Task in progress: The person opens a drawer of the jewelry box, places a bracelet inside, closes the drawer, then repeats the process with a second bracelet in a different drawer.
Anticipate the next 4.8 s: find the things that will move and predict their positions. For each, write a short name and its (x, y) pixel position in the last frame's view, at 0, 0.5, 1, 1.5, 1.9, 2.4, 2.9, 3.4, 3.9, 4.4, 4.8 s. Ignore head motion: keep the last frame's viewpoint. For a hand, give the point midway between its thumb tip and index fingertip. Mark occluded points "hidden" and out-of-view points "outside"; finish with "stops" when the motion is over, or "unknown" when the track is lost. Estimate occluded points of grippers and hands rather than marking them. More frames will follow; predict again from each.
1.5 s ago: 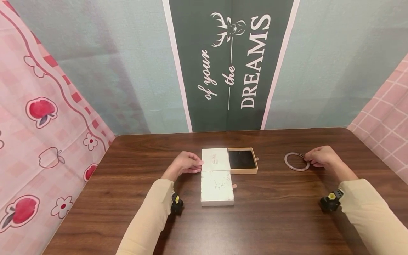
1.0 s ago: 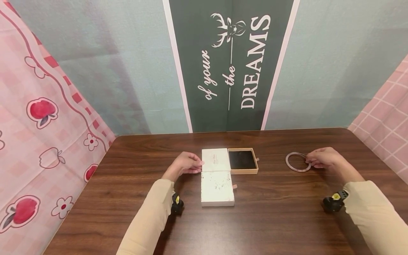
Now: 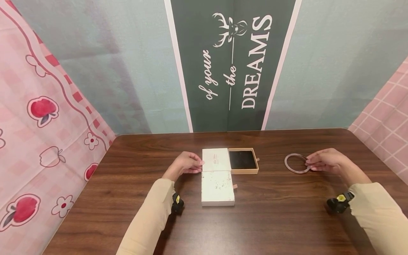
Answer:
pale purple bangle bracelet: (297, 164) (294, 161) (290, 157) (286, 154) (282, 153) (275, 151) (265, 151) (258, 152) (255, 154) stops
right hand: (313, 162) (309, 159) (306, 153) (301, 150) (297, 148) (290, 146) (279, 145) (272, 146) (268, 149) stops

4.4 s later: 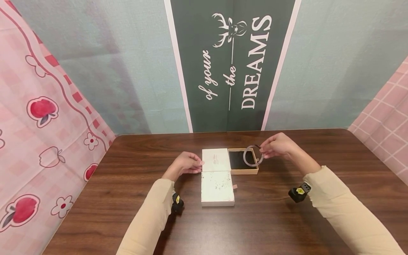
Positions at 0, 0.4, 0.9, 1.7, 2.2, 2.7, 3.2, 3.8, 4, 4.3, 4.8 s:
pale purple bangle bracelet: (253, 156) (253, 156) (253, 156) (252, 156) (249, 157) (248, 157) (246, 158) (244, 158) stops
right hand: (266, 150) (267, 150) (267, 150) (266, 150) (265, 151) (263, 151) (261, 152) (259, 153) stops

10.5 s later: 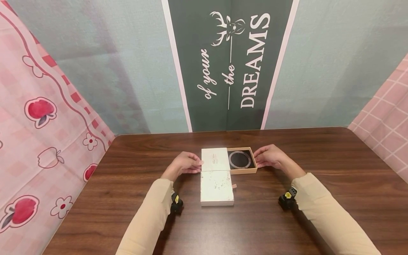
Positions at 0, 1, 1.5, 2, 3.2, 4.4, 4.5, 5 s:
tan jewelry box drawer with black lining: (242, 160) (241, 160) (241, 161) (240, 161) (236, 161) (234, 161) stops
right hand: (259, 160) (258, 161) (258, 160) (257, 160) (249, 160) (244, 160) stops

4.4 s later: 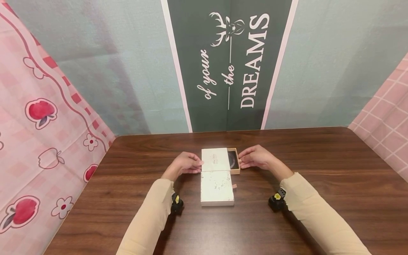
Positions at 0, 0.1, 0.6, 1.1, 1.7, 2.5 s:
right hand: (244, 160) (244, 160) (241, 160) (238, 160) (236, 161) (235, 162)

